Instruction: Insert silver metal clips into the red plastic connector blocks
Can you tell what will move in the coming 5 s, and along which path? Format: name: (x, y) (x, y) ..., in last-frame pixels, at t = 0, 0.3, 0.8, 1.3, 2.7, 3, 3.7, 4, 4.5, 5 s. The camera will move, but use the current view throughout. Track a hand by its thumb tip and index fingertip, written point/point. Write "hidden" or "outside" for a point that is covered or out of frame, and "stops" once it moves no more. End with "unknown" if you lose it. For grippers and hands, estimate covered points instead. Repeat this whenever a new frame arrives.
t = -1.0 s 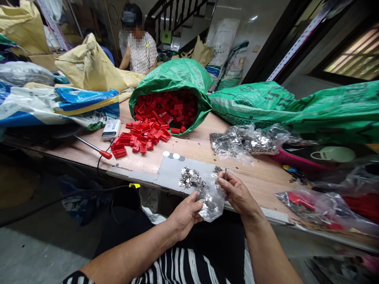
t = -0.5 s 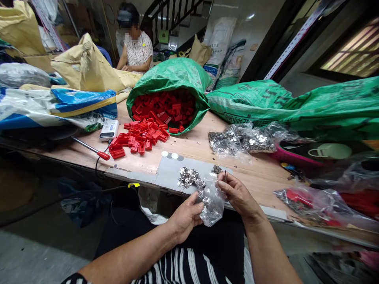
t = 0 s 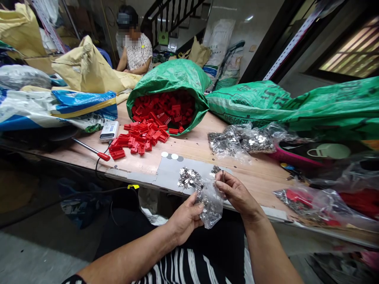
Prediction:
small clear plastic bag of silver clips: (210, 206) (209, 204) (213, 205) (214, 196) (286, 159) (297, 175) stops
small pile of dark metal clips: (216, 170) (216, 170) (216, 170) (216, 170) (216, 170) (216, 170) (215, 177) stops
left hand: (207, 206)/(208, 193) (205, 203)/(206, 190) (208, 198)/(205, 182) (210, 191)/(202, 170) (197, 182)/(195, 170) (184, 178)/(182, 169) (179, 178)/(178, 169) stops
right hand: (216, 182)/(218, 183) (216, 183)/(217, 184) (222, 187)/(223, 187) (227, 186)/(227, 185) (306, 155)/(309, 158) (290, 172)/(298, 171) (219, 177)/(214, 175) (219, 178)/(216, 177) (214, 164)/(212, 163) (213, 172)/(211, 172)

